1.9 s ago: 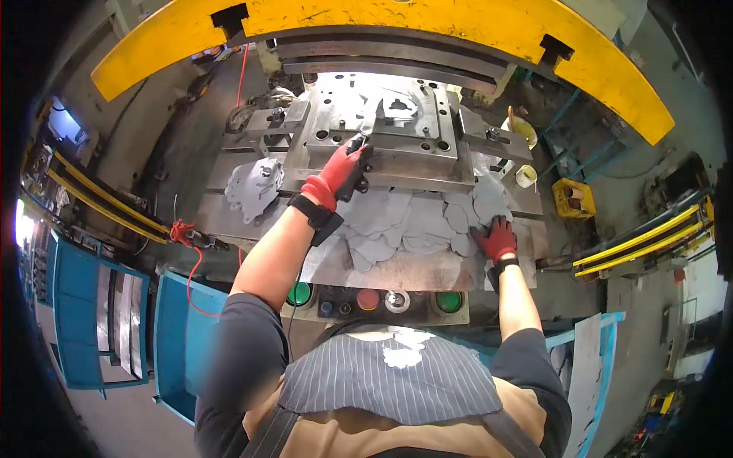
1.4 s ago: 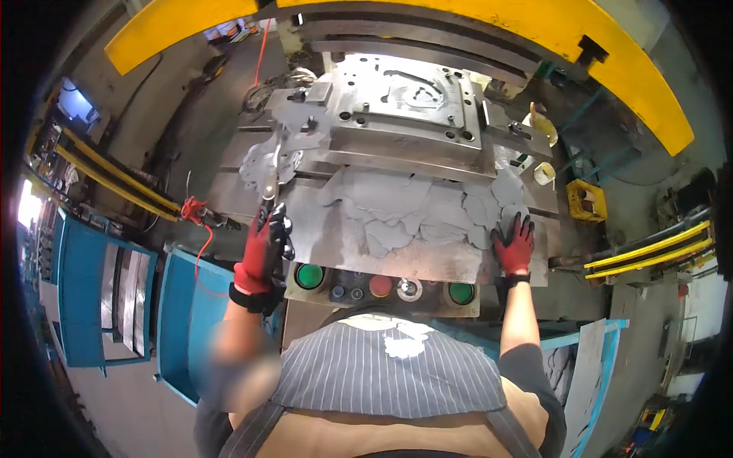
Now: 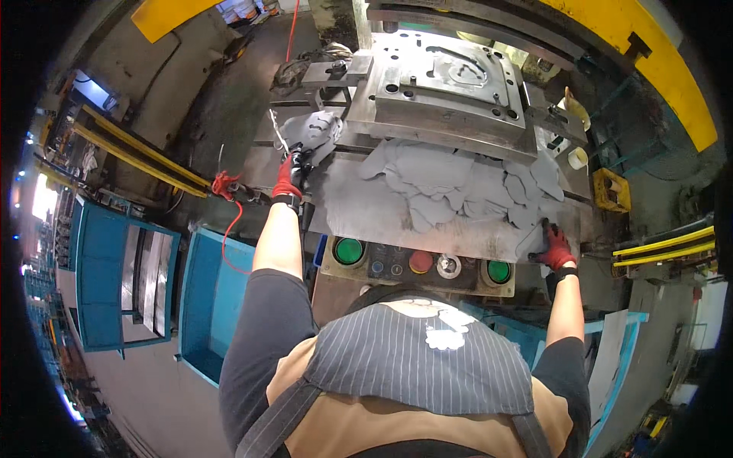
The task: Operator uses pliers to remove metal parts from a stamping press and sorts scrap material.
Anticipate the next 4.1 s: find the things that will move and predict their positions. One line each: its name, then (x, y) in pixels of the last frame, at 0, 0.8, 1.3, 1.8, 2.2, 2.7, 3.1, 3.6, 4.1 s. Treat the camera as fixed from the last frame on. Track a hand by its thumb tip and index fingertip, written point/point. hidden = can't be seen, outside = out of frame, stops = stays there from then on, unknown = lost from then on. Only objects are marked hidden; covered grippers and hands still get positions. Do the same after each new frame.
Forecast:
long metal pliers: (279, 135) (294, 131) (272, 169) (235, 219) (256, 231) hidden hidden hidden (408, 101)
flat gray metal plate: (531, 242) (538, 271) (486, 77) (461, 66) (477, 75) stops
left hand: (300, 153)/(303, 144) (310, 159)/(317, 155) (290, 205)/(292, 194) (259, 247)/(262, 236) (280, 250)/(277, 244) (339, 252)/(335, 255) (344, 249)/(339, 253) (321, 250)/(325, 246) (393, 147)/(399, 136)
right hand: (534, 260)/(550, 221) (564, 284)/(561, 278) (520, 87)/(512, 84) (471, 78)/(492, 76) (555, 177)/(560, 168) (500, 284)/(497, 277) (503, 274)/(499, 274) (505, 286)/(506, 279) (524, 294)/(530, 286)

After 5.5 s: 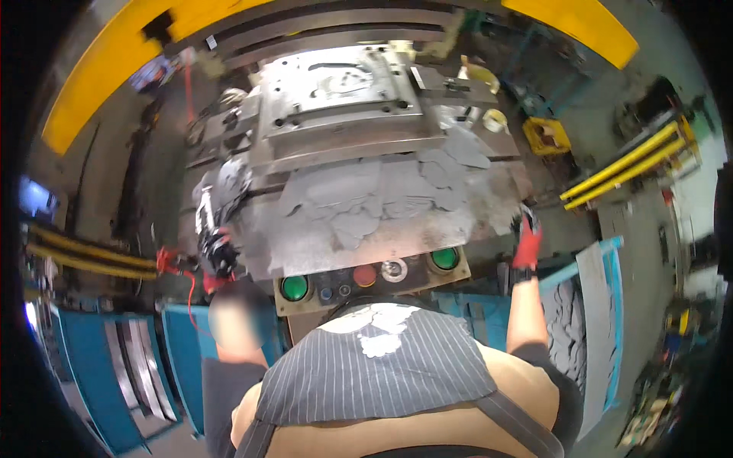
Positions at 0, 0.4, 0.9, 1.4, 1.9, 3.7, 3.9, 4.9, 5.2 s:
long metal pliers: (206, 214) (209, 218) (201, 270) (212, 237) (214, 242) (201, 263) (202, 254) (217, 239) (215, 250)
flat gray metal plate: (465, 147) (465, 147) (465, 147) (465, 147) (465, 147) (465, 147) (465, 147) (461, 143) (464, 169)
thin oil brush: hidden (500, 122) (499, 123) (502, 124) (494, 83) (430, 60) (505, 96) (501, 124) (501, 124)
left hand: (207, 234)/(218, 231) (239, 258)/(233, 240) (243, 300)/(225, 283) (255, 278)/(238, 257) (246, 270)/(241, 256) (241, 286)/(230, 272) (243, 283)/(230, 269) (253, 270)/(251, 260) (249, 276)/(243, 259)
right hand: (524, 216)/(524, 209) (503, 128)/(515, 129) (513, 127)/(516, 123) (514, 131)/(518, 128) (501, 88)/(499, 86) (450, 72)/(444, 67) (517, 104)/(515, 106) (439, 155)/(465, 136) (457, 194)/(465, 169)

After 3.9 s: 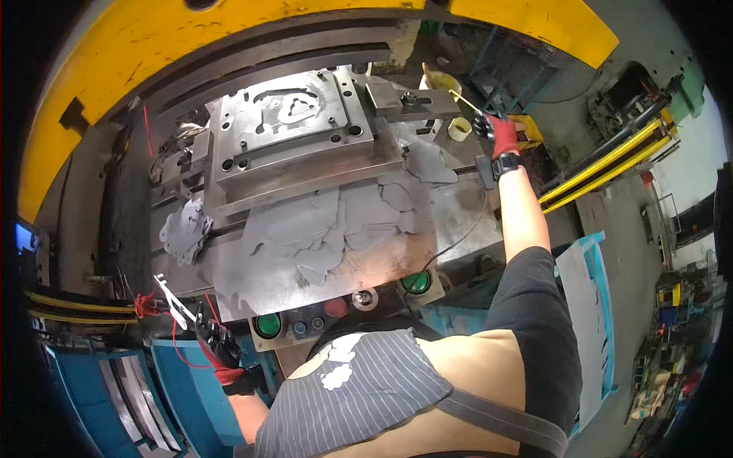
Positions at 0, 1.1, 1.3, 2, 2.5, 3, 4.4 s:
long metal pliers: (174, 302) (183, 290) (184, 299) (185, 267) (174, 283) (184, 283) hidden
flat gray metal plate: (429, 163) (424, 158) (428, 185) (457, 222) (479, 235) (322, 104) (291, 107)
thin oil brush: (467, 104) (464, 133) stops
left hand: (217, 327)/(202, 314) (222, 317)/(219, 307) (220, 322)/(213, 305) (218, 299)/(214, 278) (212, 311)/(203, 292) (217, 310)/(216, 292) (265, 322)/(265, 326)
right hand: (480, 113)/(479, 114) (401, 173)/(428, 150) (422, 213)/(430, 185) (465, 239)/(487, 248) (494, 247)/(493, 247) (358, 108)/(357, 100) (426, 282)/(429, 278)

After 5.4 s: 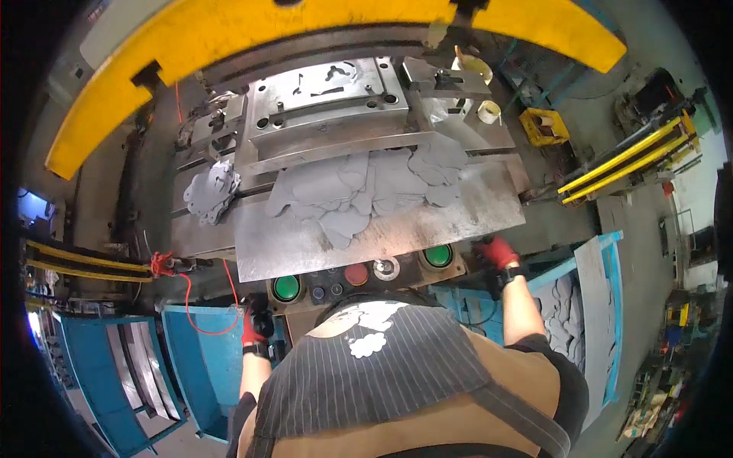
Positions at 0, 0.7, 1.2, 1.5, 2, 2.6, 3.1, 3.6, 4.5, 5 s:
long metal pliers: hidden (245, 170) (309, 93) (251, 140) (216, 218) (206, 202) (247, 214) (251, 210) (219, 251) (205, 297)
flat gray metal plate: (328, 79) (328, 79) (333, 73) (275, 92) (208, 190) stops
flat gray metal plate: (440, 160) (440, 160) (440, 160) (440, 160) (440, 160) (440, 160) (440, 160) (439, 166) (348, 78) (326, 75)
left hand: (256, 305)/(261, 306) (265, 218)/(264, 204) (316, 115)/(314, 115) (268, 177)/(268, 168) (230, 235)/(234, 234) (211, 241)/(227, 237) (255, 252)/(266, 237) (262, 246)/(276, 231) (247, 285)/(250, 270) (235, 324)/(237, 311)
right hand: (473, 244)/(479, 246) (442, 157)/(463, 150) (437, 158)/(463, 146) (437, 157)/(465, 139) (443, 154)/(467, 146) (441, 160)/(465, 149) (438, 180)/(443, 153) (448, 195)/(465, 161) (386, 66)/(378, 60) (331, 64)/(343, 53)

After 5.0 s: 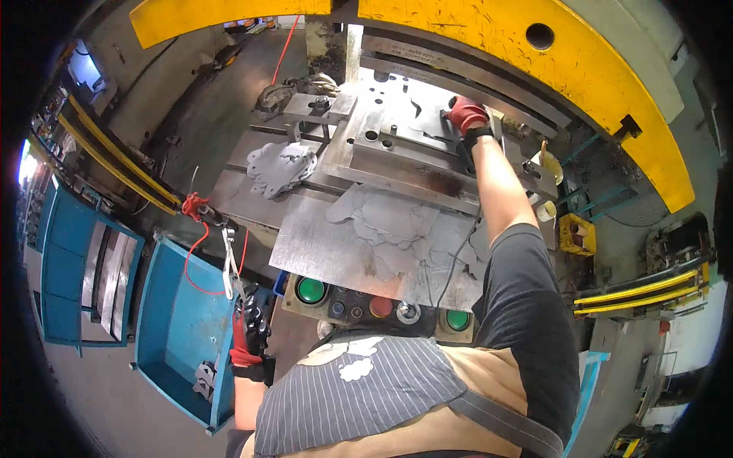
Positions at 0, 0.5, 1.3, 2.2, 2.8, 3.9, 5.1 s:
long metal pliers: (231, 263) (226, 270) hidden (214, 294) (367, 169) (268, 180) (232, 238)
flat gray metal plate: (433, 117) (432, 119) (432, 119) (432, 119) (432, 119) (276, 163) (283, 168)
flat gray metal plate: hidden (487, 240) (487, 240) (487, 240) (483, 235) (509, 266) (436, 125)
left hand: (251, 302)/(256, 291) (247, 287)/(248, 284) (297, 283)/(295, 291) (227, 293)/(230, 291) (357, 218)/(361, 201) (261, 212)/(260, 204) (245, 279)/(254, 264)
right hand: (443, 110)/(456, 105) (521, 227)/(528, 215) (460, 320)/(457, 319) (501, 261)/(509, 249) (490, 240)/(511, 225) (526, 284)/(522, 282) (448, 119)/(463, 120)

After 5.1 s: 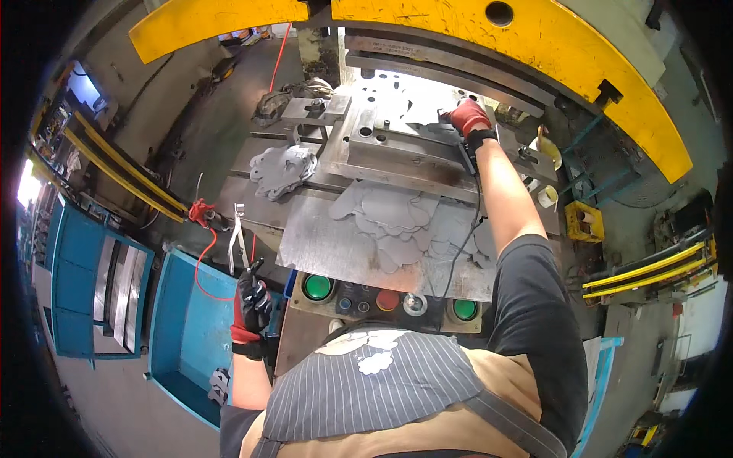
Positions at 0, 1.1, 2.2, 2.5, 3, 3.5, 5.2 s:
long metal pliers: (238, 238) hidden (225, 278) (227, 238) (407, 129) (394, 100) (414, 114)
flat gray metal plate: hidden (490, 237) (490, 237) (487, 235) (538, 235) (525, 279) (524, 274)
left hand: (251, 277)/(260, 262) (307, 288)/(310, 289) (244, 289)/(247, 286) (243, 268)/(241, 257) (397, 158)/(402, 154) (384, 124)/(389, 122) (406, 138)/(399, 133)
right hand: (441, 112)/(457, 111) (467, 314)/(468, 304) (494, 279)/(514, 268) (482, 257)/(498, 224) (545, 252)/(548, 246) (544, 291)/(550, 286) (531, 300)/(539, 284)

